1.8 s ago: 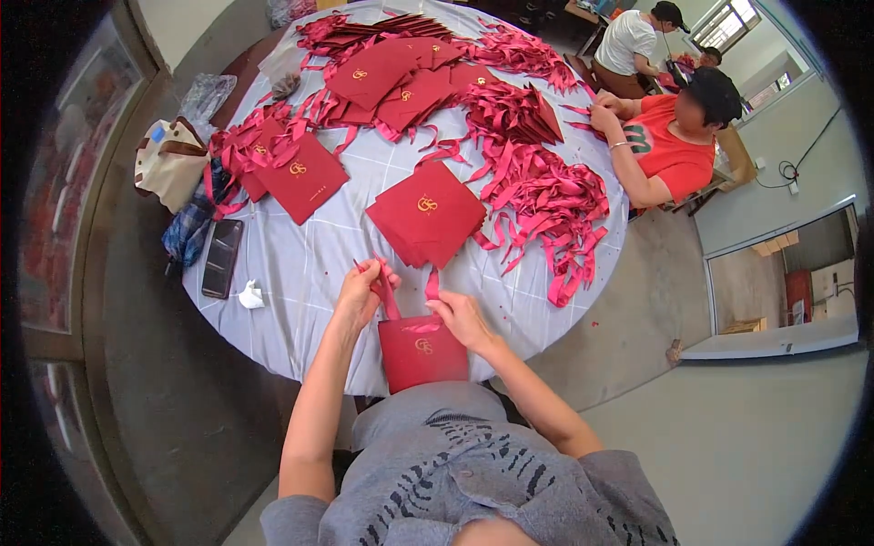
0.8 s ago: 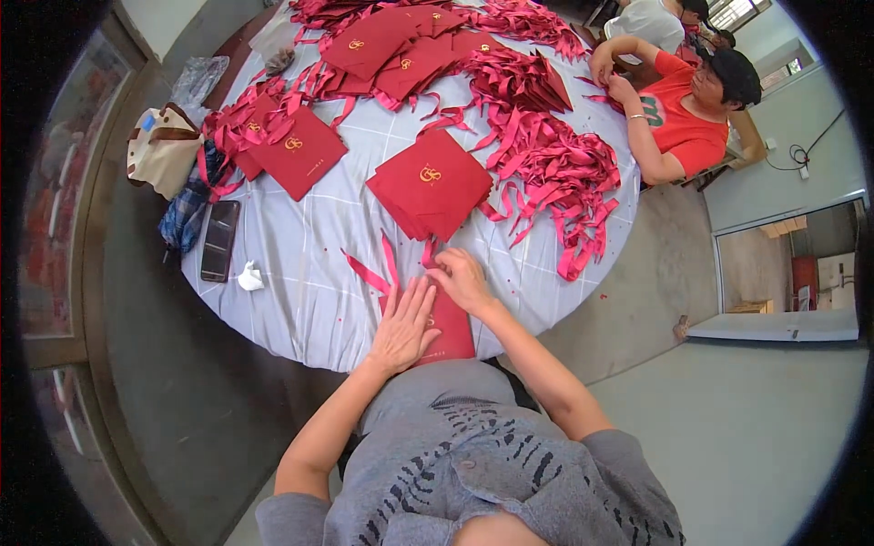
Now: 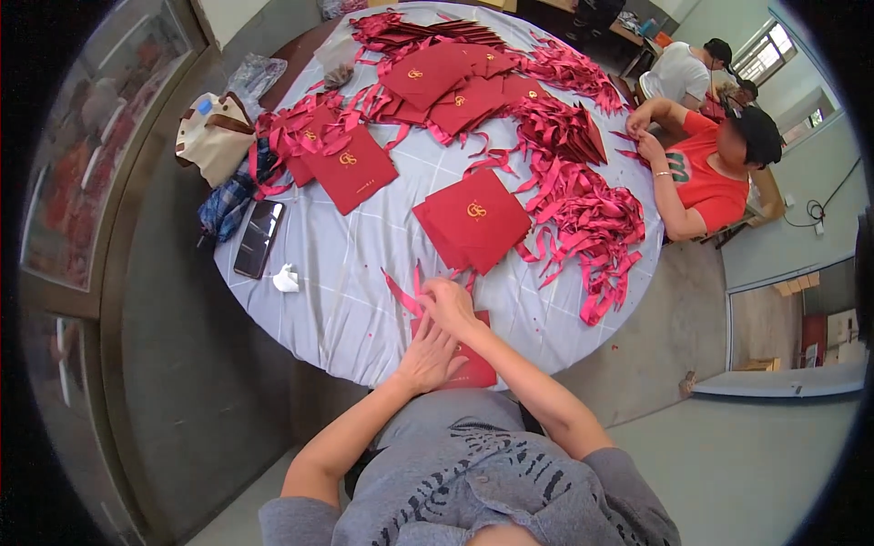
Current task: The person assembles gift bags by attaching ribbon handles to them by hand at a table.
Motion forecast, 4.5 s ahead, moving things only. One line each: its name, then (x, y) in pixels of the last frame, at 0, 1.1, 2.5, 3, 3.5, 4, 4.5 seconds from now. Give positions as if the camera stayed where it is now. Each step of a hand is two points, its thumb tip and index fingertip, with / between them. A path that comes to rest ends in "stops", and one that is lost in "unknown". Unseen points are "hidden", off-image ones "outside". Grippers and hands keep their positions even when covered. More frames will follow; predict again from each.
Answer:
red gift bag with ribbon handles: (459, 352) (446, 350) (361, 181) stops
red gift bag with gold logo: (477, 214) (477, 214) (477, 214) (481, 221) (464, 285) (462, 283) (447, 290)
pink ribbon: hidden hidden (551, 273) (557, 274) (545, 303) stops
left hand: (466, 359)/(460, 324) (422, 334)/(406, 324) (433, 227)/(426, 202) (444, 220)/(442, 200) (432, 290)/(439, 282) (426, 299)/(440, 280) (418, 278)/(418, 273)
right hand: (420, 296)/(427, 293) (479, 326)/(482, 318) (557, 281)/(555, 268) (541, 290)/(543, 285) (480, 294)/(476, 277) (468, 286)/(466, 276) (471, 279)/(468, 267)

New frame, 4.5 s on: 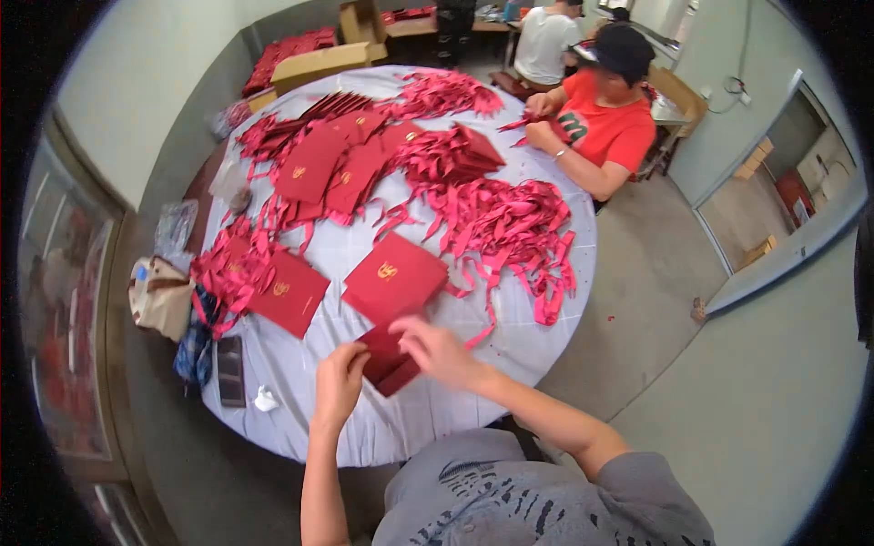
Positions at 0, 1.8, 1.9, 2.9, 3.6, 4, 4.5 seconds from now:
red gift bag with gold logo: (391, 358) (419, 341) (418, 340) (414, 351) (416, 372) stops
pink ribbon: (485, 328) (436, 370) (435, 370) (428, 369) (429, 392) (411, 393) (390, 374)
left hand: (364, 357)/(363, 352) (397, 376)/(391, 362) (397, 377)/(391, 362) (396, 384)/(399, 368) (403, 392)/(402, 382) (399, 387)/(396, 381) (407, 393)/(412, 379)
right hand: (406, 340)/(399, 330) (413, 371)/(418, 368) (412, 371)/(417, 369) (407, 376)/(414, 362) (405, 364)/(410, 362) (401, 371)/(400, 368) (348, 341)/(351, 332)

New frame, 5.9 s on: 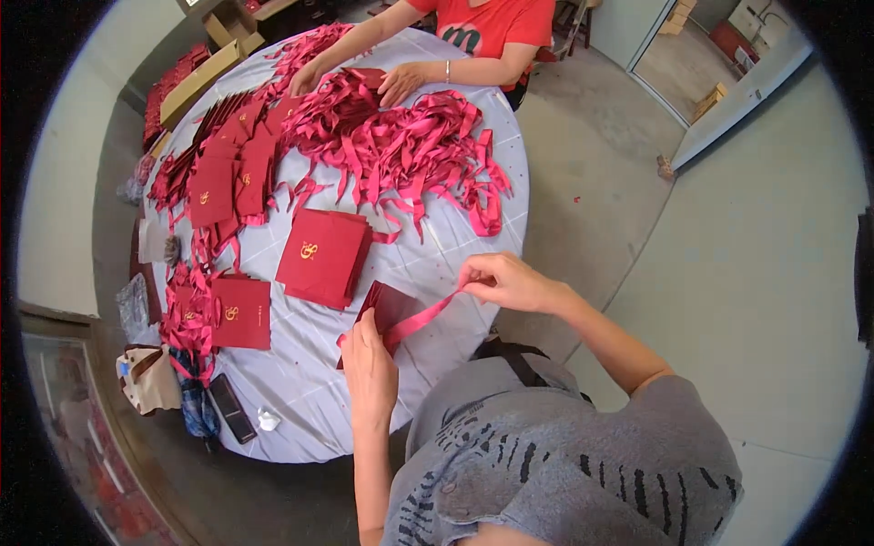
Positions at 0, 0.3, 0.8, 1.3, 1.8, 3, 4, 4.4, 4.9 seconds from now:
red gift bag with gold logo: (385, 317) (380, 328) (420, 327) (420, 330) (391, 328) (384, 352) (406, 356) (407, 355) (400, 348)
pink ribbon: (417, 321) (413, 311) (417, 349) (410, 351) (421, 328) (353, 371) (432, 354) (438, 356) (432, 349)
left hand: (378, 336)/(370, 313) (361, 326)/(355, 315) (385, 326)/(383, 314) (389, 326)/(388, 311) (400, 336)/(393, 320) (399, 351)/(388, 335) (418, 357)/(409, 355) (419, 359)/(415, 360) (411, 355)/(409, 346)
right hand: (468, 290)/(467, 286) (463, 281)/(460, 273) (430, 299)/(420, 278) (412, 319)/(414, 312) (414, 324)/(421, 319) (410, 343)/(400, 331) (414, 341)/(418, 336) (417, 342)/(416, 338) (409, 336)/(410, 336)

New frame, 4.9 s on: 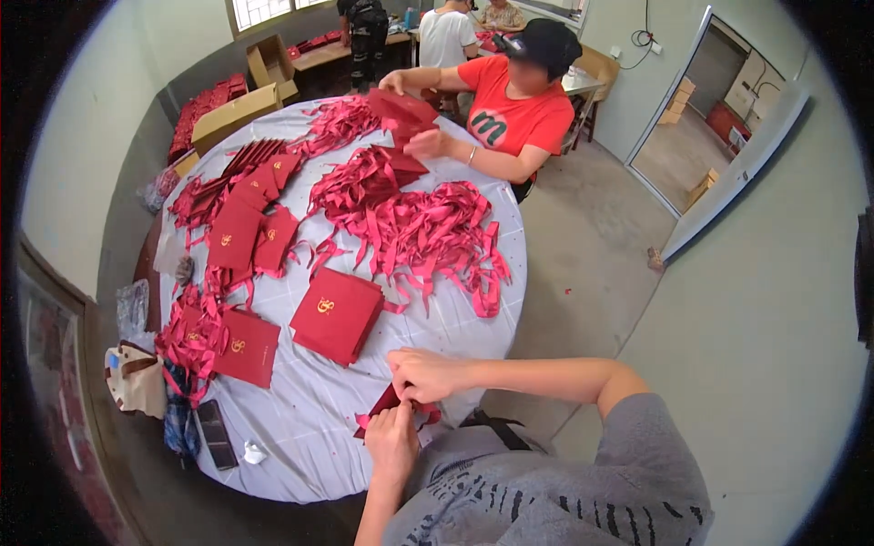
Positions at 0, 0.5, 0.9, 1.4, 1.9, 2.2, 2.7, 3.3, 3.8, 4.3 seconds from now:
red gift bag with gold logo: (399, 407) (401, 402) (409, 415) (413, 411) (424, 412) (407, 406) (399, 412) (405, 418) (415, 418) (410, 409)
pink ribbon: (427, 411) (397, 385) (384, 391) (388, 369) (399, 363) (394, 363) (391, 412) (387, 400) (397, 359) (394, 361)
left hand: (409, 414)/(408, 406) (405, 408)/(402, 404) (385, 400)/(377, 393) (393, 400)/(391, 397) (424, 416)/(413, 403) (401, 404)/(394, 395) (360, 403)/(370, 409) (349, 384)/(356, 390) (414, 406)/(390, 378) (426, 407)/(400, 377)
right hand: (408, 397)/(409, 397) (373, 356)/(369, 349) (380, 378)/(374, 374) (366, 338)/(369, 343) (402, 385)/(394, 391) (391, 378)/(393, 385) (387, 369)/(388, 376) (382, 366)/(387, 373) (394, 366)/(399, 369) (392, 351)/(398, 349)

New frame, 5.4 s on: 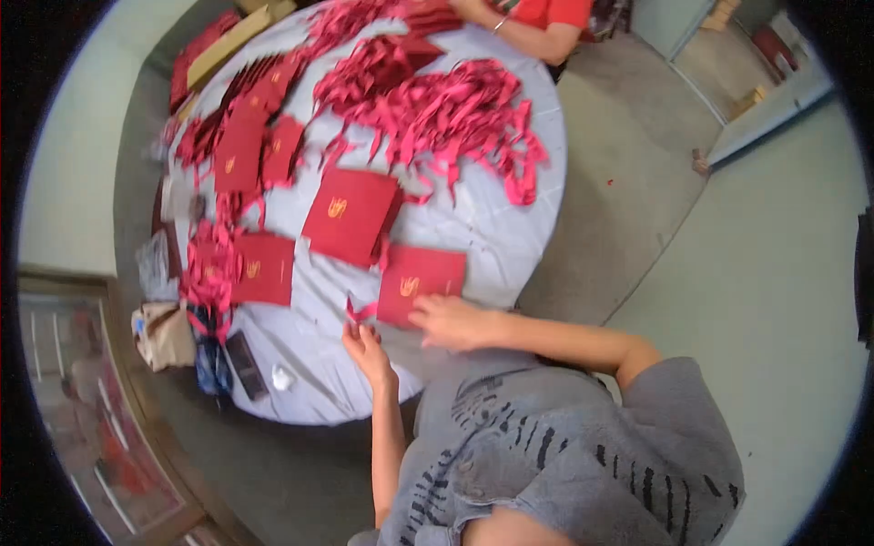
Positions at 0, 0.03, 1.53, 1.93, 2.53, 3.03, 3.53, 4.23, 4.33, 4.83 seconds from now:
red gift bag with gold logo: (421, 285) (420, 285) (422, 306) (431, 310) (406, 322) (382, 311) (374, 312) (405, 294) (406, 294) (387, 288)
pink ribbon: (363, 311) (361, 309) (402, 297) (424, 254) (361, 319) (342, 340) (335, 345) (358, 266) (359, 267) (346, 327)
pink ribbon: hidden hidden hidden hidden (494, 195) (459, 257) (458, 260) (399, 310) (398, 313) (408, 315)
left hand: (362, 326)/(349, 320) (361, 330)/(350, 323) (398, 335)/(402, 316) (396, 337)/(396, 328) (368, 344)/(364, 338) (362, 348)/(358, 339) (354, 346)/(349, 338) (364, 331)/(369, 317) (366, 332)/(370, 317) (379, 329)/(371, 314)
right hand: (426, 344)/(416, 320) (426, 339)/(418, 317) (427, 294)/(424, 289) (442, 229)/(448, 233) (465, 219)/(463, 213) (473, 253)/(465, 238) (452, 243)/(452, 236) (389, 315)/(383, 308) (387, 320)/(382, 311) (394, 324)/(399, 313)

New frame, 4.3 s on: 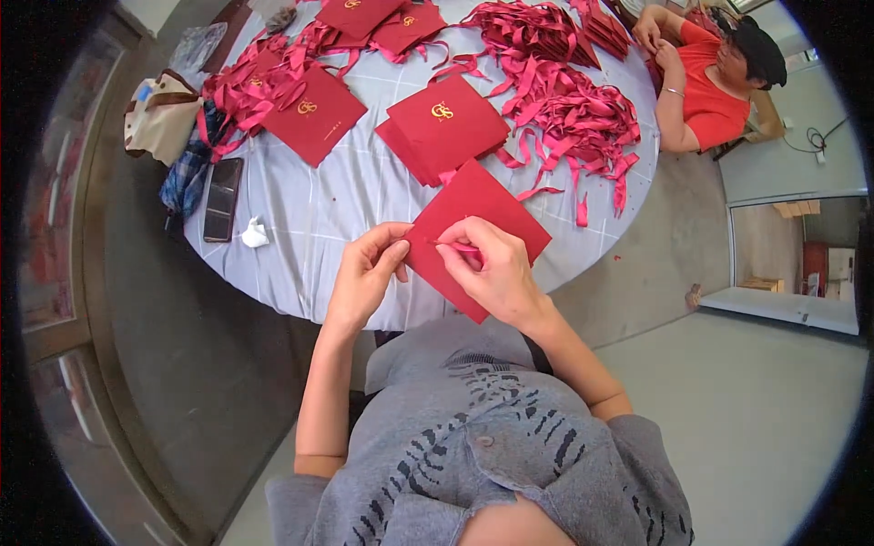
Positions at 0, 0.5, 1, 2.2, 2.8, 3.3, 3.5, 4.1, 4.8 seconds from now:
red gift bag with gold logo: (474, 235) (462, 217) (460, 221) (477, 230) (463, 222) (438, 238) (440, 247) (451, 249) (448, 241)
pink ribbon: (447, 177) (389, 225) (395, 230) (454, 177) (397, 238) (390, 229) (403, 237) stops
pink ribbon: (464, 248) (466, 255) (463, 256) (470, 258) (461, 260) (461, 274) (459, 291) (461, 285) (456, 271)
left hand: (407, 243)/(419, 232) (424, 249)/(425, 230) (427, 256)/(435, 240) (426, 251)/(430, 237) (432, 261)/(435, 245) (410, 263)/(421, 246) (418, 269)/(428, 258) (417, 268)/(424, 257) (419, 269)/(438, 245)
right hand: (447, 246)/(450, 236) (445, 255)/(458, 248) (442, 258)/(448, 256) (451, 251)/(460, 252) (445, 256)/(454, 256) (453, 248)/(461, 236) (439, 243)/(440, 241) (438, 247)/(433, 248) (394, 188)/(400, 186)

